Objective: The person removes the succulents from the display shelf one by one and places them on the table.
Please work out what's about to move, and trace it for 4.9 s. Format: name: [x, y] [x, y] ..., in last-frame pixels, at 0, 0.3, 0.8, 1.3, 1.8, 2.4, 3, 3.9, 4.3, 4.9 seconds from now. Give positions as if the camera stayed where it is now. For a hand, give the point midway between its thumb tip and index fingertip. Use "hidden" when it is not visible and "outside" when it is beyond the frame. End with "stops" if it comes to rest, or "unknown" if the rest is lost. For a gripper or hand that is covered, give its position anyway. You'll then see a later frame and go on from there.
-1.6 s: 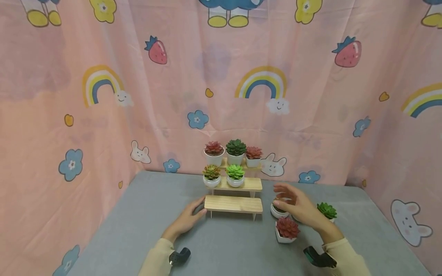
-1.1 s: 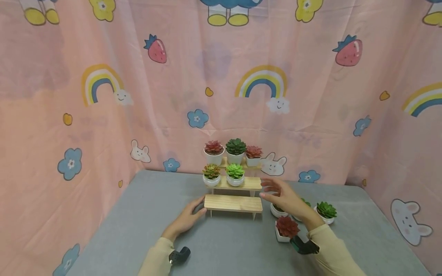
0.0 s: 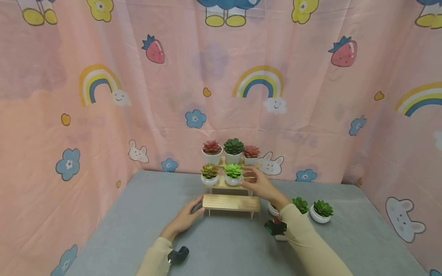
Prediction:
bright green succulent in round white pot: [233, 174] [233, 174] [234, 174] [233, 175] [240, 177] [253, 183] [268, 188] [295, 199] [305, 205] [311, 215]
right hand: [246, 174] [243, 173] [240, 174] [240, 176] [246, 178] [259, 182] [273, 185] [299, 197] [308, 202] [316, 213]

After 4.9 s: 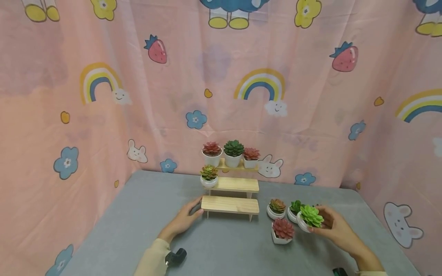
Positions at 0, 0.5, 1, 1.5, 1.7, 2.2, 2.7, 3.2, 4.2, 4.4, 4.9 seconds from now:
bright green succulent in round white pot: [310, 219] [310, 227] [308, 232] stops
right hand: [314, 216] [315, 225] [313, 230] [312, 231] [312, 230] [314, 228] [317, 220] [314, 211] [283, 196] [272, 192] [250, 186]

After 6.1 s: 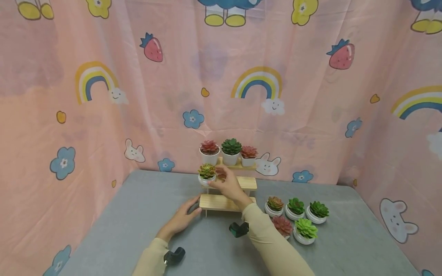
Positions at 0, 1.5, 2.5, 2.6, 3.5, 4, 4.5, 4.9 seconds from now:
yellow-green succulent in round white pot: [207, 174] [211, 177] [230, 186] [233, 187] [271, 201] [293, 206] [313, 213] [324, 219]
right hand: [218, 174] [216, 175] [234, 184] [237, 186] [274, 197] [296, 202] [315, 208] [326, 215]

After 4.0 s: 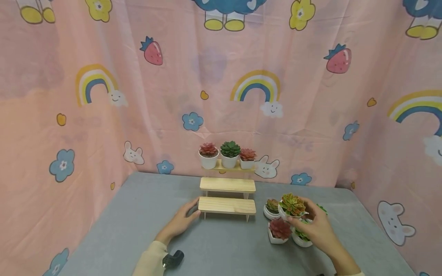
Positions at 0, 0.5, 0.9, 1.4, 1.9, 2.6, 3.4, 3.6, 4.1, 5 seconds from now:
yellow-green succulent in round white pot: [291, 208] [311, 216] [322, 222] [333, 227] [333, 235] [328, 237] [328, 235] [331, 234] stops
right hand: [295, 204] [313, 211] [325, 217] [336, 223] [337, 231] [332, 233] [334, 226] [337, 218] [327, 204] [296, 182]

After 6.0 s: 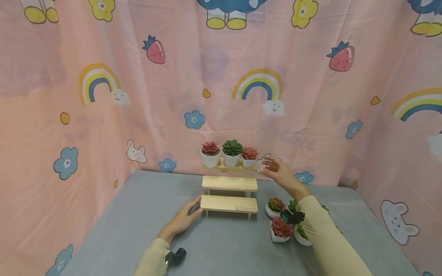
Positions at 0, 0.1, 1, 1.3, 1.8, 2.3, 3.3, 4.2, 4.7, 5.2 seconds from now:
pink succulent in angular white pot: [249, 157] [249, 157] [250, 158] [250, 159] [254, 160] [261, 166] [270, 180] [284, 199] [288, 212] [290, 225]
right hand: [267, 162] [265, 160] [256, 156] [257, 158] [261, 160] [267, 164] [277, 178] [290, 197] [295, 209] [296, 219]

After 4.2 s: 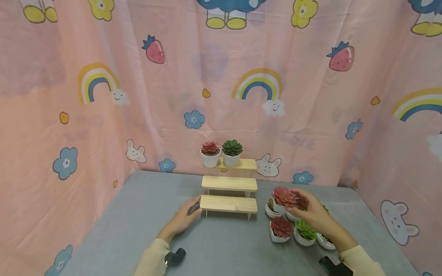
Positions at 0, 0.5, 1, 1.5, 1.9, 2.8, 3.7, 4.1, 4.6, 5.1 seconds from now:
pink succulent in angular white pot: [284, 199] [288, 212] [290, 225] [291, 238] [293, 250] [290, 256] [288, 259] stops
right hand: [289, 197] [295, 210] [296, 219] [298, 233] [299, 245] [296, 252] [296, 254] [297, 250] [304, 245] [300, 226]

